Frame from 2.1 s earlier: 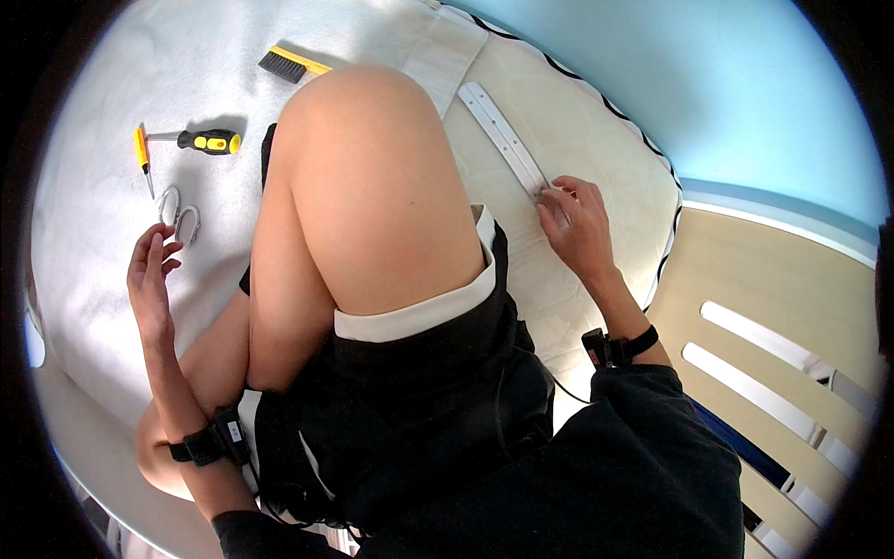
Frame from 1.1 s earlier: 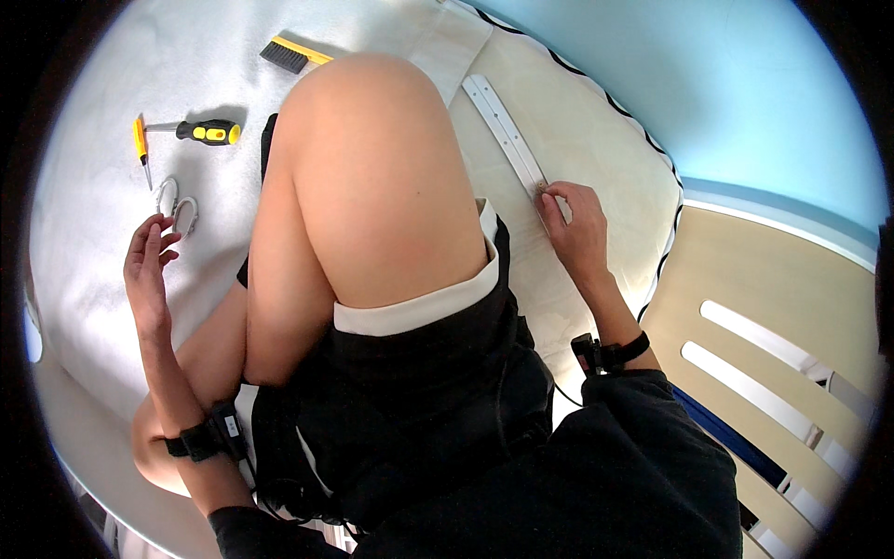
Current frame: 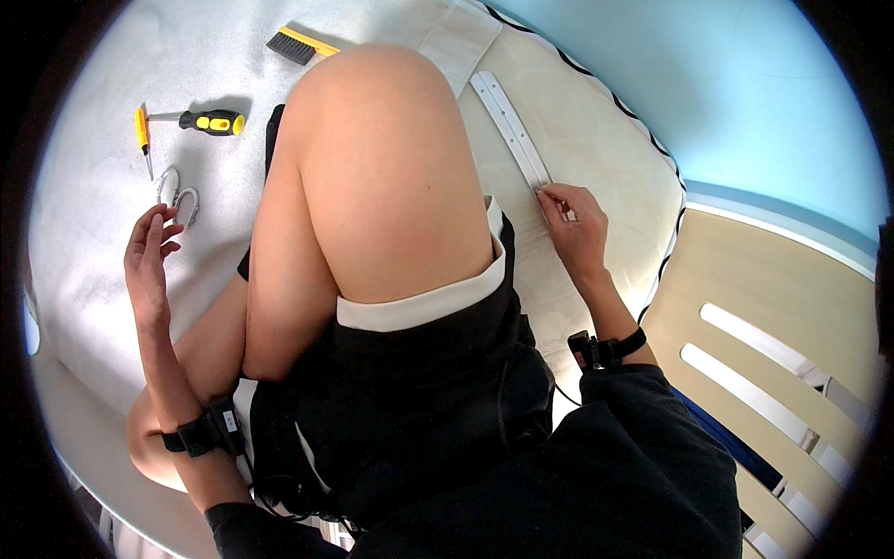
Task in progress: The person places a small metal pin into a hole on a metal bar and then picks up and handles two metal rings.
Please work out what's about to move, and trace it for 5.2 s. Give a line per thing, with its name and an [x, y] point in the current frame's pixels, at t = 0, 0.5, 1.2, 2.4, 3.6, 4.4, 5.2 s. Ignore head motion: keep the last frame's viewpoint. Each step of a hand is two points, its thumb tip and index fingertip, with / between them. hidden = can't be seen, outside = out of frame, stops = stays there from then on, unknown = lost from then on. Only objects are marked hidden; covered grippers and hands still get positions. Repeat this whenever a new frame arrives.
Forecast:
flat metal bar with holes: [521, 141] [522, 141] [522, 143] [534, 148] [549, 149] [537, 137] [550, 157]
right hand: [544, 197]/[549, 192] [544, 194]/[549, 191] [540, 207]/[546, 188] [563, 192]/[566, 179] [577, 187]/[576, 181] [569, 179]/[573, 173] [573, 176]/[578, 175]

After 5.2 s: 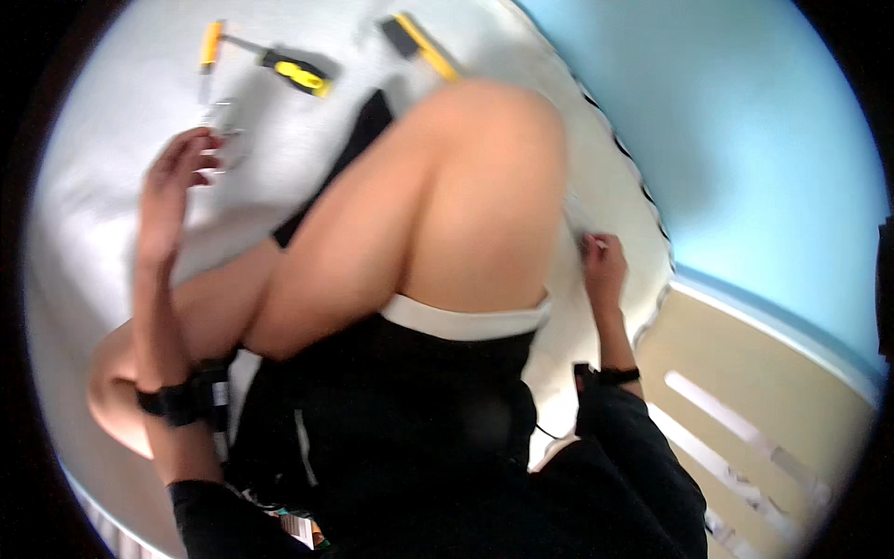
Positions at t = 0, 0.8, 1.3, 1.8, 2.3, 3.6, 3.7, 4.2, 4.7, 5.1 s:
silver metal ring: [228, 148] [228, 148] [228, 148] [230, 148] [231, 146] [232, 144] [225, 148] [334, 256] [543, 298] [638, 250]
left hand: [199, 140]/[214, 133] [193, 142]/[200, 135] [213, 147]/[206, 130] [215, 153]/[203, 162] [228, 167]/[222, 156] [224, 172]/[219, 168] [218, 170]/[215, 169] [295, 277]/[294, 249] [474, 387]/[508, 349] [364, 332]/[372, 311]
right hand: [591, 239]/[594, 239] [578, 243]/[581, 238] [587, 244]/[590, 242] [594, 250]/[595, 247] [596, 252]/[597, 246] [656, 279]/[626, 258] [666, 279]/[629, 259] [476, 363]/[437, 253] [544, 300]/[459, 302] [657, 251]/[635, 246]

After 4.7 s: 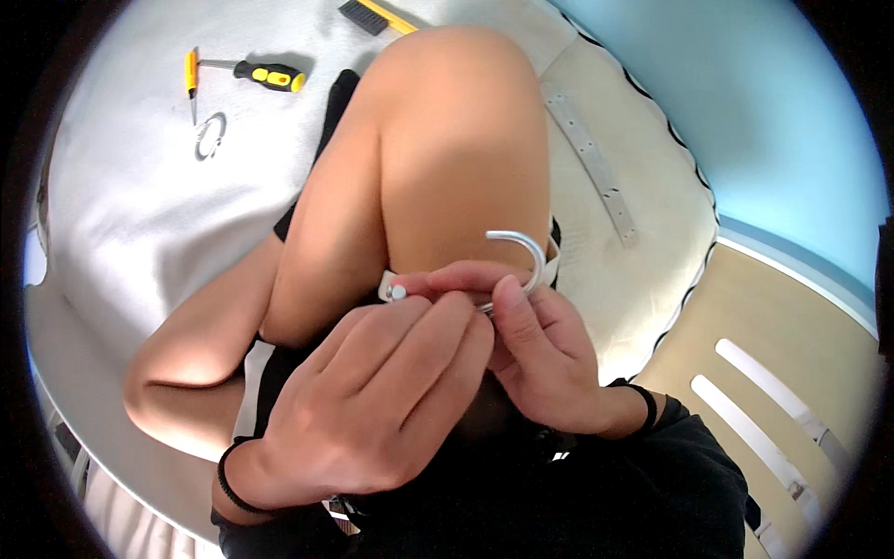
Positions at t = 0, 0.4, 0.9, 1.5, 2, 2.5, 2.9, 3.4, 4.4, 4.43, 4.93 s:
silver metal ring: [511, 268] [665, 202] [624, 192] [613, 189] [613, 189] [613, 187] [611, 185] [610, 186] [610, 178] stops
left hand: [445, 367]/[468, 329] [310, 320]/[308, 301] [298, 286]/[308, 265] [303, 275]/[311, 254] [252, 253]/[263, 238] [164, 195]/[175, 170] [172, 177]/[181, 157] [173, 163]/[178, 148] [189, 177]/[193, 165] [188, 179]/[193, 167] [194, 180]/[200, 170]
right hand: [506, 272]/[415, 279] [685, 202]/[661, 198] [633, 187]/[620, 193] [623, 198]/[623, 191] [613, 204]/[621, 196] [619, 200]/[624, 191] [616, 196]/[624, 185] [614, 202]/[621, 193] [624, 163]/[619, 158] [622, 161]/[617, 157] [613, 166]/[605, 156]

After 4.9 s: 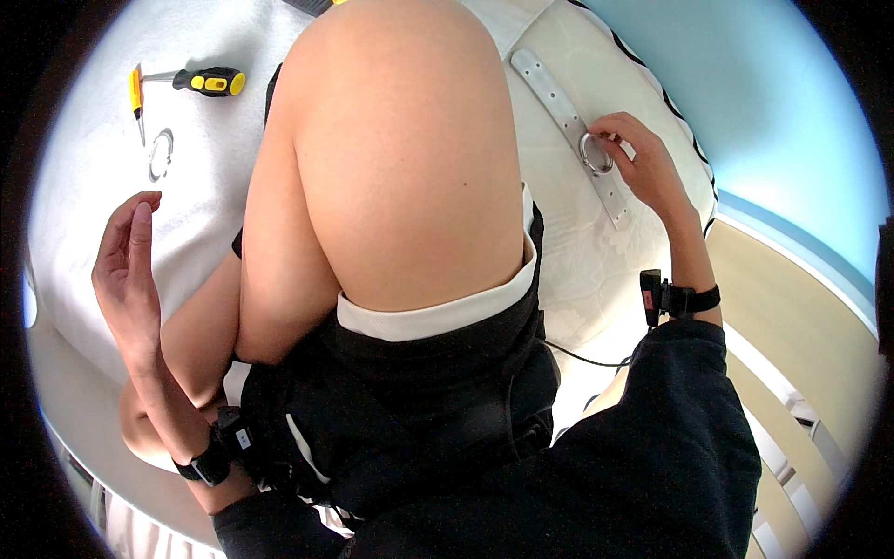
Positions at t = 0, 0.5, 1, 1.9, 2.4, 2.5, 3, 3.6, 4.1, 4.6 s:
silver metal ring: [161, 155] [161, 155] [161, 155] [161, 155] [161, 155] [161, 155] [161, 155] [162, 154] [161, 161] [141, 159]
right hand: [604, 141]/[594, 130] [584, 165]/[605, 132] [581, 157]/[605, 134] [592, 160]/[613, 137] [592, 158]/[613, 132] [592, 157]/[613, 131] [651, 191]/[654, 181] [659, 222]/[658, 215] [671, 221]/[663, 212] [667, 233]/[635, 204]

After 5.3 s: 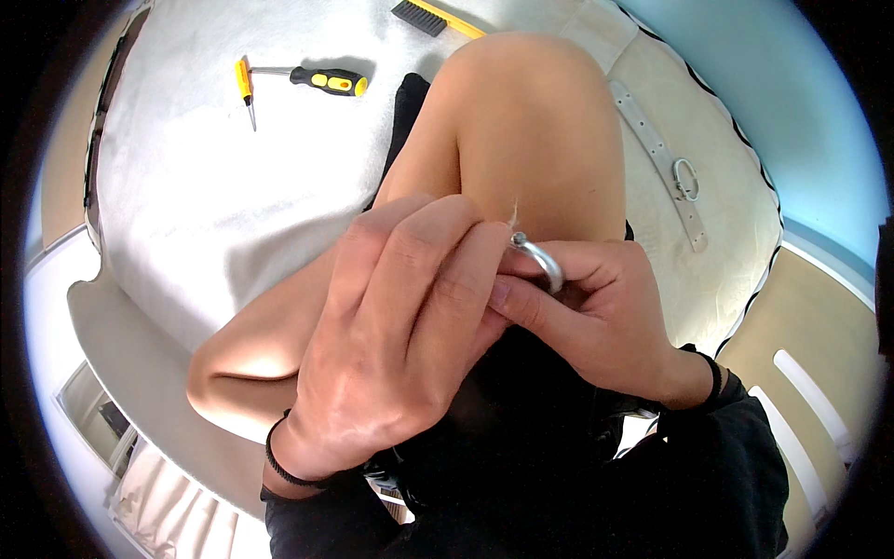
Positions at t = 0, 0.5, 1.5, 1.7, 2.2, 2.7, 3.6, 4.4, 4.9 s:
silver metal ring: [534, 261] [496, 301] [679, 217] [677, 211] [670, 205] stops
left hand: [484, 295]/[491, 230] [436, 262]/[418, 205] [134, 236]/[141, 197] [203, 201]/[212, 171] [249, 189]/[262, 166] [256, 188]/[273, 168] [262, 186]/[277, 169] [272, 184]/[288, 167] [275, 185]/[289, 168]
right hand: [493, 295]/[471, 271] [496, 322]/[475, 318] [679, 219]/[664, 208] [675, 214]/[668, 204] [678, 211]/[671, 202] [650, 210]/[663, 215] [691, 228]/[679, 233] [663, 227]/[688, 209] [660, 223]/[699, 199]

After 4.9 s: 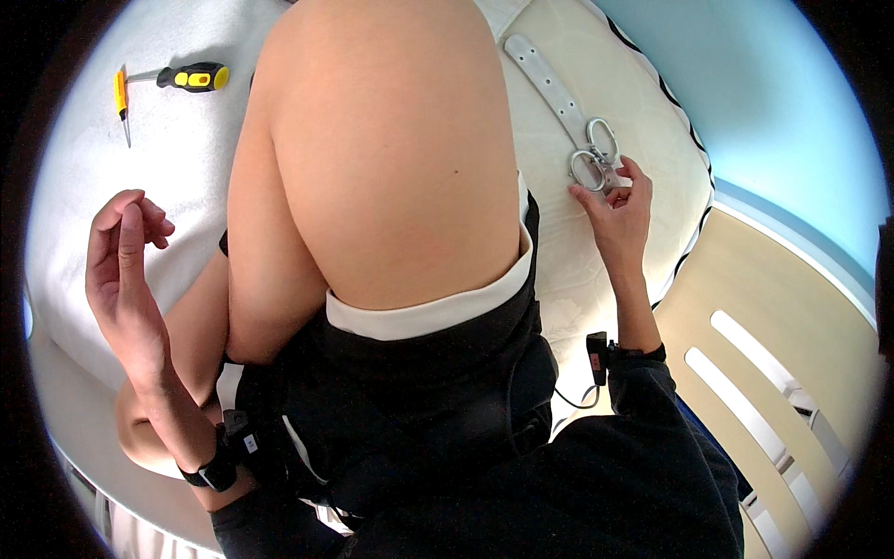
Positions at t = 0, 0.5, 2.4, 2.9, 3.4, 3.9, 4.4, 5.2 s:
small yellow screwdriver: [121, 102] [121, 102] [121, 102] [121, 102] [121, 102] [110, 94] [473, 41] [473, 41]
right hand: [575, 189]/[619, 162] [573, 190]/[618, 160] [443, 215]/[460, 60] [182, 475]/[166, 434] [188, 374]/[196, 356] [221, 390]/[210, 375] [228, 430]/[217, 420] [218, 462]/[198, 429]

